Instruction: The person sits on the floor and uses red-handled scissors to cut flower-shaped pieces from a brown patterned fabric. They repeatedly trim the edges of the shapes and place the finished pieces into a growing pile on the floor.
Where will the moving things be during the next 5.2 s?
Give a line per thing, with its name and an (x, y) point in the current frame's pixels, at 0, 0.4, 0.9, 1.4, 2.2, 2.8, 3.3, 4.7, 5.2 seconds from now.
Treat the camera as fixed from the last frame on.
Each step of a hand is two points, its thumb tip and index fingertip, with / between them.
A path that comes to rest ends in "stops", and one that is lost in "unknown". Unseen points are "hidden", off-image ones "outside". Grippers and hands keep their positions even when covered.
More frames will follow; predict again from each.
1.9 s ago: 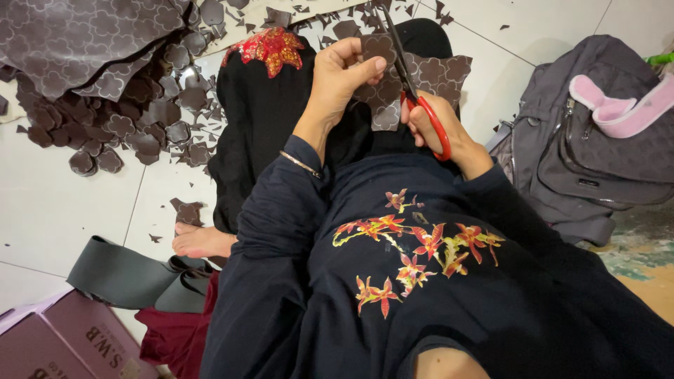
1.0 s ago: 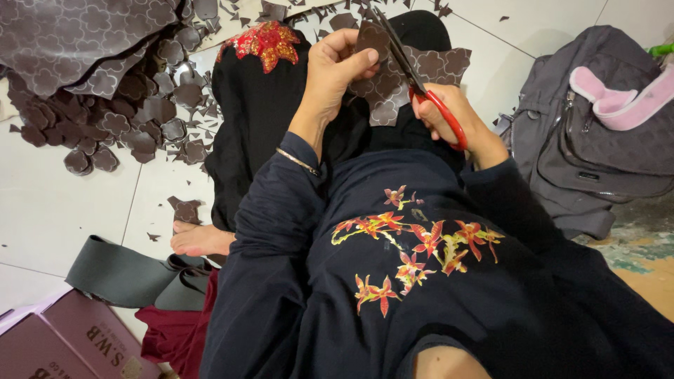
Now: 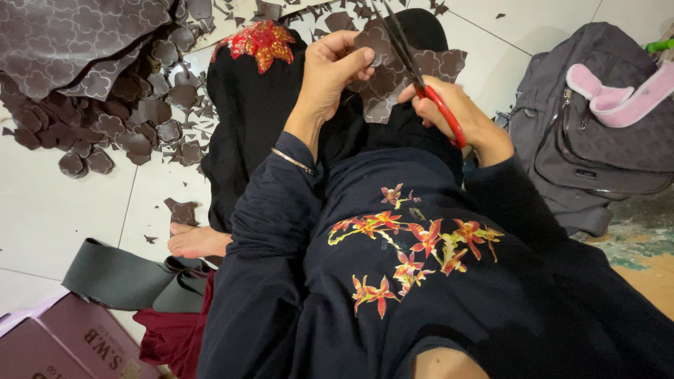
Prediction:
red-handled scissors: (420, 84) (416, 86) (416, 86) (418, 87) (417, 87) (413, 90) (414, 89) (434, 60) (435, 61)
large brown patterned fabric sheets: (76, 37) (76, 37) (76, 37) (76, 37) (76, 37) (76, 37) (76, 37) (65, 55) hidden
left hand: (372, 49)/(373, 41) (377, 54)/(377, 48) (376, 53)/(377, 45) (367, 49)/(370, 45) (372, 49)/(369, 49) (377, 54)/(371, 56) (375, 54)/(371, 52) (35, 41)/(67, 85) unknown
right hand: (417, 103)/(406, 100) (414, 106)/(406, 107) (422, 106)/(419, 116) (411, 102)/(424, 115) (410, 107)/(404, 102) (408, 111)/(401, 109) (420, 109)/(419, 118) (452, 41)/(415, 87) (452, 42)/(415, 90)

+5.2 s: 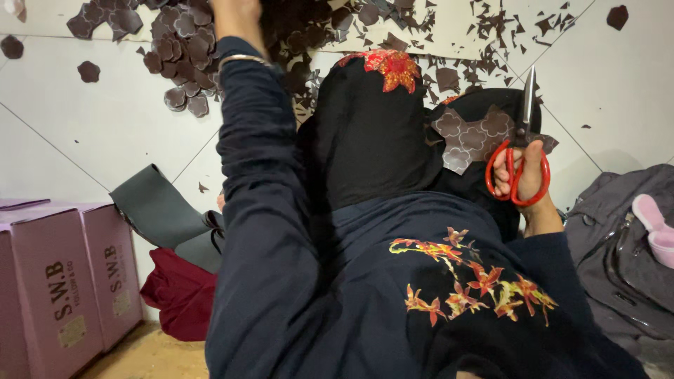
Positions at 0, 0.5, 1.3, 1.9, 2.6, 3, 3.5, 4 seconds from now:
red-handled scissors: (521, 141) (520, 141) (516, 136) (537, 135) (530, 133) (498, 155) (489, 137) (494, 162)
brown flower-patterned fabric piece: (477, 136) (477, 136) (487, 136) (488, 113) (462, 110) (444, 83) (456, 89) (438, 71)
right hand: (545, 131)/(491, 159) (546, 126)/(488, 156) (526, 129)/(482, 149) (507, 141)/(507, 135) (502, 141)/(508, 127) (477, 164)/(477, 152) (462, 146)/(471, 138) (476, 178)/(473, 168)

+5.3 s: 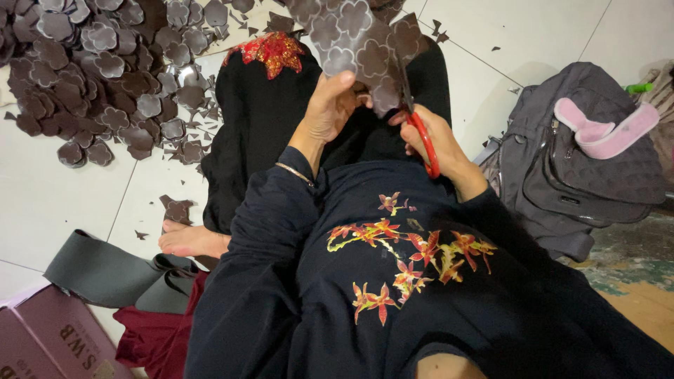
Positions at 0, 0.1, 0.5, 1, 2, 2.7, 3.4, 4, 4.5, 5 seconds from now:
red-handled scissors: (412, 112) (418, 105) (446, 93) (401, 118) (399, 92) stops
brown flower-patterned fabric piece: (358, 44) (359, 46) (348, 35) (333, 33) (344, 45) (344, 44) (338, 46) (338, 46) (344, 48) (346, 48)
left hand: (347, 71)/(362, 52) (335, 66)/(363, 55) (357, 68)/(361, 58) (338, 61)/(340, 37) (364, 73)/(367, 52) (364, 71)/(368, 53) (360, 70)/(364, 52) (361, 69)/(364, 51) (366, 74)/(372, 60) (367, 75)/(376, 67)
right hand: (402, 128)/(395, 124) (406, 127)/(402, 119) (428, 112)/(424, 100) (401, 138)/(381, 128) (410, 109)/(374, 109) (422, 110)/(382, 120) (420, 104)/(377, 122) (414, 106)/(382, 125) (422, 94)/(380, 121) (431, 94)/(375, 121)

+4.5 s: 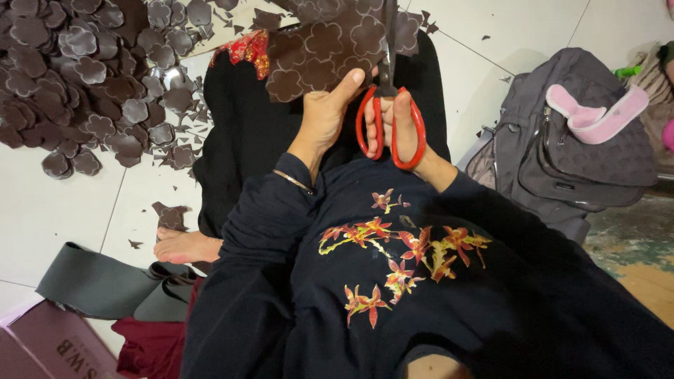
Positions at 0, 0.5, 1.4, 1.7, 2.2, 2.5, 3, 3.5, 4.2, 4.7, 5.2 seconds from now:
red-handled scissors: (386, 89) (389, 88) (395, 88) (396, 85) (402, 84) (421, 90) (410, 111) (401, 115) (394, 109) stops
brown flower-patterned fabric piece: (335, 46) (337, 47) (333, 49) (335, 49) (339, 47) (325, 36) (309, 34) (303, 32) (324, 39) stops
left hand: (357, 73)/(363, 59) (359, 74)/(367, 66) (359, 75)/(364, 60) (361, 77)/(367, 69) (361, 79)/(368, 72) (342, 66)/(342, 64) (335, 58)/(324, 53) (328, 55)/(315, 47) (356, 78)/(350, 73) stops
right hand: (413, 93)/(372, 120) (423, 93)/(367, 120) (425, 84)/(385, 123) (434, 78)/(381, 118) (434, 72)/(399, 119) (421, 101)/(391, 106) (408, 131)/(391, 130) (396, 138)/(385, 129) (395, 137)/(376, 126) (407, 136)/(377, 128) (406, 132)/(384, 129)

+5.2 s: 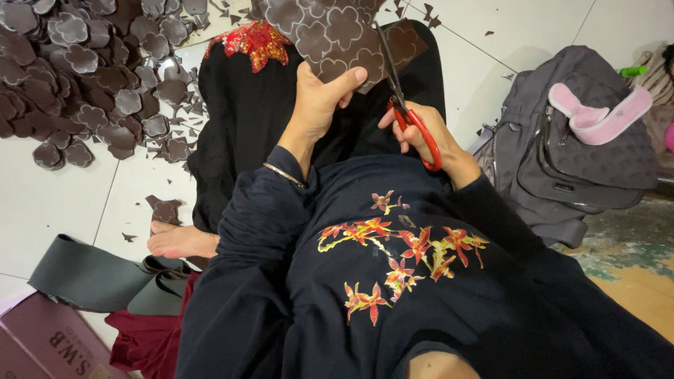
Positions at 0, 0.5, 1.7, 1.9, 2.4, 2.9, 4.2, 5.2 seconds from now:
red-handled scissors: (400, 103) (406, 104) (402, 106) (402, 107) (409, 101) (422, 104) (396, 108) (402, 105)
brown flower-patterned fabric piece: (331, 33) (331, 33) (332, 34) (332, 35) (329, 34) (330, 34) (364, 38) (364, 38)
left hand: (362, 72)/(355, 70) (361, 72)/(356, 66) (365, 73)/(357, 67) (363, 73)/(356, 67) (360, 73)/(353, 67) (353, 76)/(352, 56) (373, 80)/(352, 23) (369, 77)/(350, 20)
right hand: (411, 130)/(388, 127) (416, 128)/(401, 130) (410, 123)/(399, 138) (412, 121)/(398, 142) (425, 108)/(400, 137) (419, 126)/(409, 124) (407, 133)/(379, 127) (410, 129)/(402, 136)

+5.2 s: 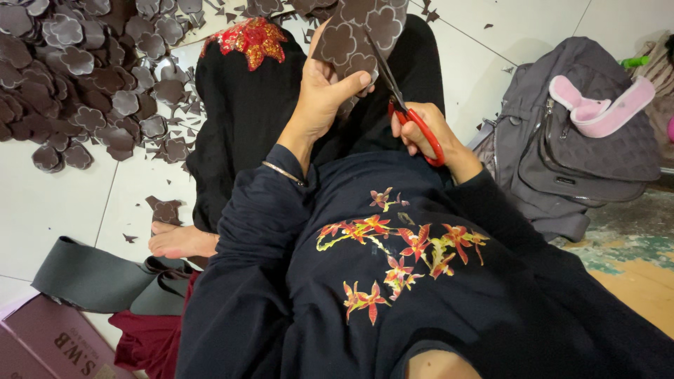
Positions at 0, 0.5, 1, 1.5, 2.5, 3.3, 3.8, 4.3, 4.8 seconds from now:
brown flower-patterned fabric piece: (360, 37) (369, 34) (374, 32) (384, 46) (387, 53) (388, 51) (388, 51) (377, 47) (374, 48)
left hand: (366, 76)/(346, 19) (360, 72)/(345, 26) (353, 65)/(345, 42) (356, 79)/(352, 16) (370, 89)/(360, 20) (371, 89)/(364, 21) (369, 89)/(360, 20) (369, 79)/(331, 2) (368, 80)/(338, 9)
right hand: (407, 127)/(400, 134) (413, 126)/(412, 136) (407, 125)/(403, 136) (410, 129)/(391, 135) (410, 131)/(388, 138) (416, 134)/(406, 144) (401, 132)/(386, 140) (393, 123)/(385, 133) (392, 121)/(380, 133)

